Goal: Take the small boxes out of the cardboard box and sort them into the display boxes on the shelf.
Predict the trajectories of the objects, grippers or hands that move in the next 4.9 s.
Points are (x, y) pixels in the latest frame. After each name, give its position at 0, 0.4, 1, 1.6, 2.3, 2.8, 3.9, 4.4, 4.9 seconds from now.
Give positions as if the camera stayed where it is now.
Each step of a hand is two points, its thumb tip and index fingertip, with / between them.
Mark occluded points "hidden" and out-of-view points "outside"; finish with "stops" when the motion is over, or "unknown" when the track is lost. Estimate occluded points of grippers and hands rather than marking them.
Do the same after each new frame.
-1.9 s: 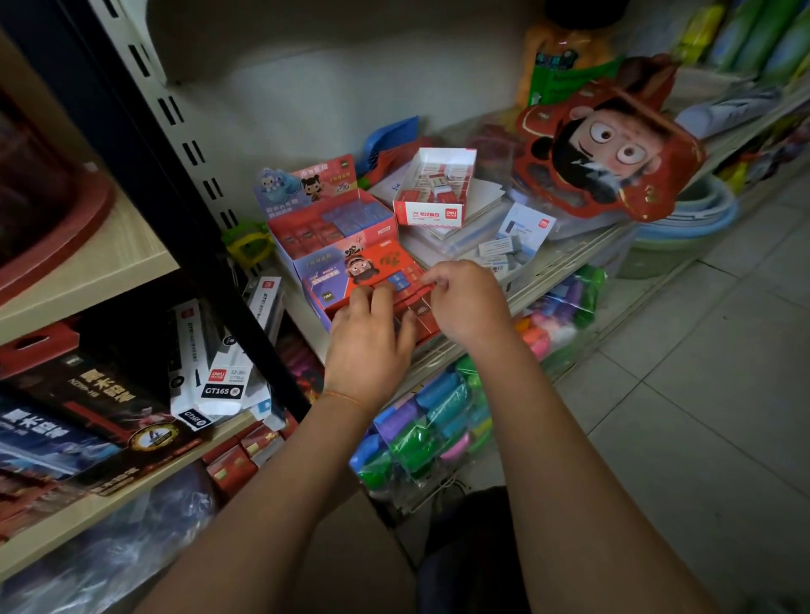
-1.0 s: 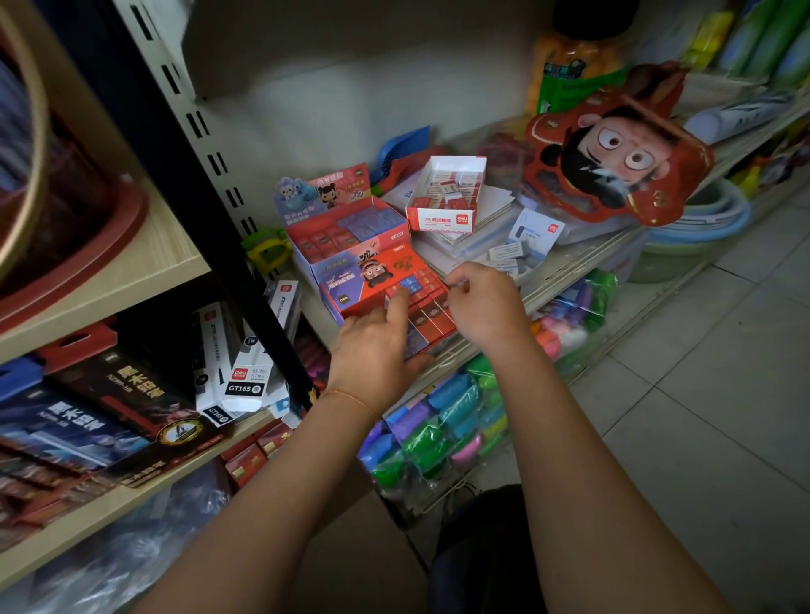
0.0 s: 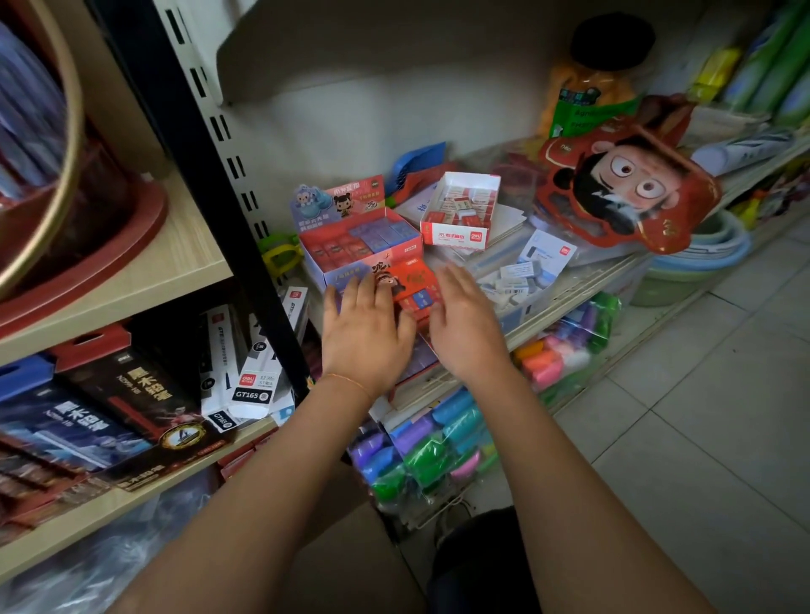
small white and red boxed eraser: (458, 205) (458, 205) (469, 220) (481, 235) (469, 229) (462, 224) hidden (474, 224) (476, 227)
left hand: (406, 304)/(382, 277) (427, 254)/(407, 223) (453, 249)/(449, 235) (442, 256)/(443, 243) (451, 249)/(438, 240) (448, 248)/(437, 242) (445, 249)/(436, 241) (445, 250)/(444, 231) (446, 248)/(445, 229)
right hand: (438, 299)/(440, 261) (462, 249)/(475, 216) (471, 223)/(482, 206) (473, 225)/(460, 225) (434, 231)/(456, 235) (455, 215)/(453, 216) (445, 237)/(453, 226) (487, 199)/(460, 190) (488, 217)/(472, 211)

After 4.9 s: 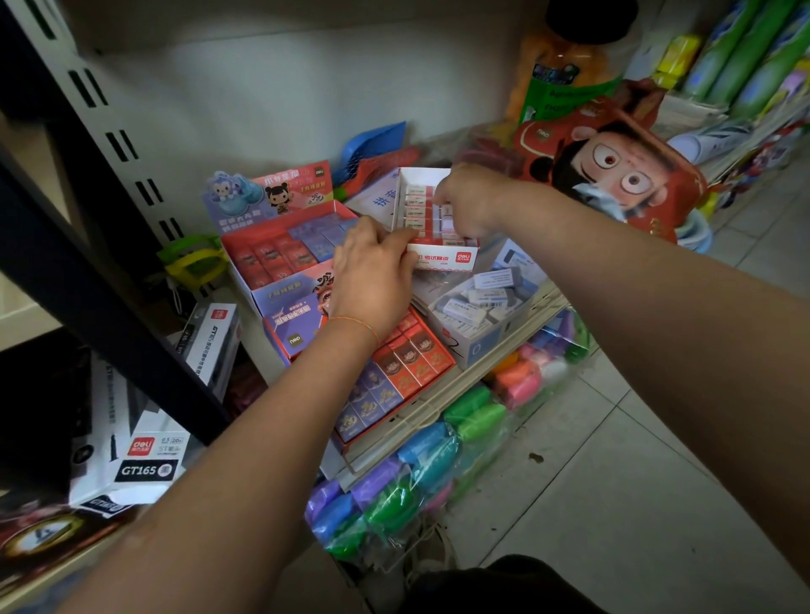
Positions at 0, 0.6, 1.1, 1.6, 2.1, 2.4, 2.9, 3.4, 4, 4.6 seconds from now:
white and red open eraser box: (435, 220) (436, 221) (427, 210) (418, 200) stops
small white and red boxed eraser: (444, 225) (440, 228) (436, 218) (433, 208) stops
small white and grey boxed eraser: (492, 279) (492, 279) (492, 279) (492, 279) (491, 280) (491, 281) (491, 280) (491, 280) (492, 279) (493, 296)
left hand: (410, 253)/(408, 230) (409, 252)/(408, 231) (405, 259)/(387, 198) (458, 291)/(453, 272) (483, 317)/(471, 295) (475, 313)/(486, 308) (440, 299)/(457, 289) (443, 300)/(455, 294) (487, 313)/(483, 299) (467, 320)/(472, 296)
right hand: (459, 215)/(439, 206) (444, 225)/(422, 229) (437, 252)/(420, 205) (507, 243)/(491, 252) (491, 305)/(476, 280) (502, 296)/(499, 274) (503, 301)/(492, 283) (472, 299)/(509, 267) (499, 294)/(501, 260) (521, 301)/(498, 278)

